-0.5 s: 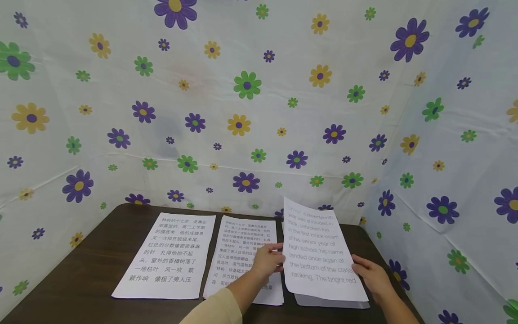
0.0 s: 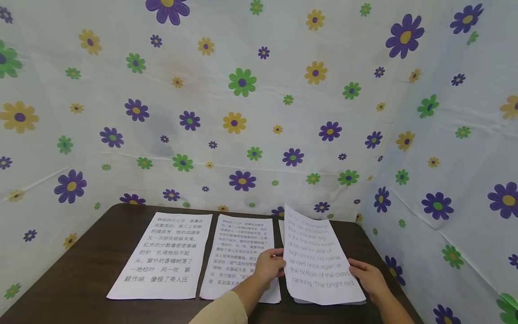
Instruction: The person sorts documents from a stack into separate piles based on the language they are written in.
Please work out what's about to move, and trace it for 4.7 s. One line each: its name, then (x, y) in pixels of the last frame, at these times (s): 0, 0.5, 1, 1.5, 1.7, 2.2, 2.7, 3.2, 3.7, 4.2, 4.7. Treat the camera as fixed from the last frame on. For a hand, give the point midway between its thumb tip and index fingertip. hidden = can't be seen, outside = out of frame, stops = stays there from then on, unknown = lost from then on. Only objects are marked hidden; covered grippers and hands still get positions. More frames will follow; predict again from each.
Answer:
left hand: (285, 259) (286, 265) (286, 269) (288, 267) (289, 266) (287, 261) (270, 253) (245, 241) (222, 236) (210, 236) (205, 240)
right hand: (352, 268) (351, 271) (352, 273) (353, 268) (353, 268) (349, 258) (336, 252) (320, 248) (309, 247) (298, 245) (287, 246)

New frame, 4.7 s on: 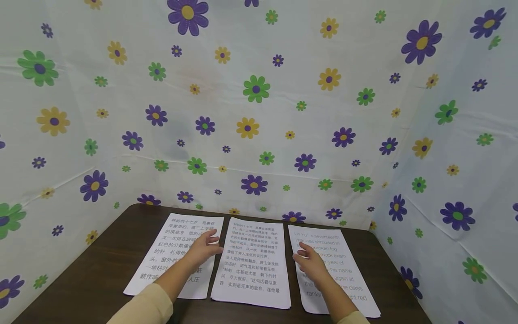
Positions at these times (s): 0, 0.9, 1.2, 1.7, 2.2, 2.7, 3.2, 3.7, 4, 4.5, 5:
white sheet with dense Chinese text: (254, 259) (255, 260) (255, 261) (254, 258) (255, 258) (253, 252) (258, 242) (257, 241) (257, 239) (247, 234) (238, 232)
left hand: (217, 242) (222, 255) (222, 258) (223, 260) (222, 258) (220, 251) (224, 247) (222, 247) (221, 246) (212, 243) (200, 241)
right hand: (298, 252) (288, 261) (288, 262) (286, 264) (286, 265) (286, 265) (286, 261) (288, 257) (288, 254) (281, 249) (271, 246)

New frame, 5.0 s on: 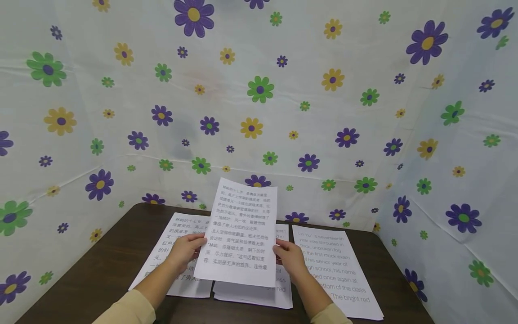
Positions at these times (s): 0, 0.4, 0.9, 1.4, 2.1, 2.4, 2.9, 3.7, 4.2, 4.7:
white sheet with dense Chinese text: (241, 231) (230, 230) (218, 231) (206, 232) (193, 235) (189, 238) (186, 244) (184, 254) stops
left hand: (204, 241) (192, 241) (180, 241) (166, 242) (152, 245) (148, 247) (147, 250) (146, 258) (145, 259) (142, 254)
right hand: (274, 246) (263, 244) (250, 244) (239, 244) (225, 247) (222, 250) (220, 254) (215, 262) (214, 265) (211, 265)

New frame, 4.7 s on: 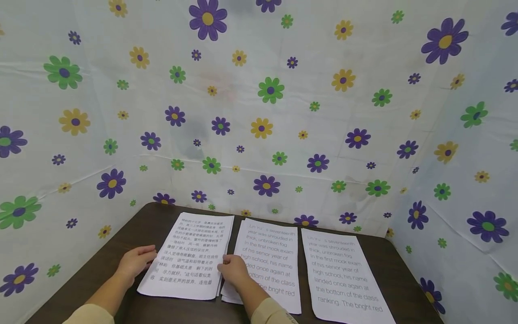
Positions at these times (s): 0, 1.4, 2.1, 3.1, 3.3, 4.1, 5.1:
left hand: (151, 252) (187, 243) (206, 244) (227, 244) (229, 244) (234, 256) (231, 265)
right hand: (218, 265) (241, 253) (258, 253) (286, 254) (290, 256) (297, 265) (296, 266)

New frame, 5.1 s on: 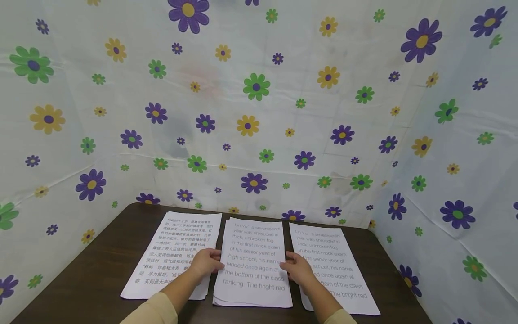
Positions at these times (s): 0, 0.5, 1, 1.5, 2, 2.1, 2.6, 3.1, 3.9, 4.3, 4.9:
white sheet with English text: (254, 261) (253, 260) (252, 256) (251, 249) (253, 240) (255, 239) (260, 235) (275, 237) (298, 244) (309, 249) (323, 258)
left hand: (220, 263) (219, 261) (218, 260) (215, 254) (216, 248) (217, 247) (223, 245) (239, 243) (263, 249) (276, 254) (289, 262)
right hand: (284, 261) (283, 261) (281, 261) (282, 259) (285, 252) (287, 250) (294, 248) (309, 250) (334, 258) (346, 263) (358, 271)

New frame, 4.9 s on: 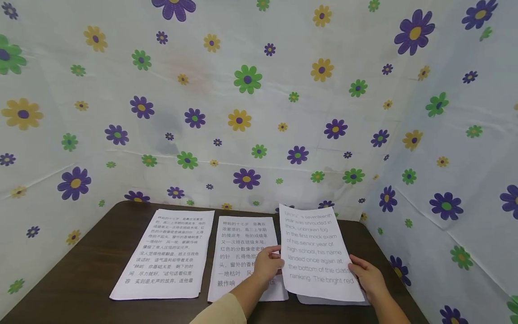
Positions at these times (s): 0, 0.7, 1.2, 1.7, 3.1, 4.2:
white sheet with English text: (316, 252) (322, 259) stops
left hand: (283, 257) (291, 266) (293, 269) (290, 264) (222, 230) (206, 239)
right hand: (351, 263) (356, 268) (357, 272) (362, 267) (325, 239) (290, 241)

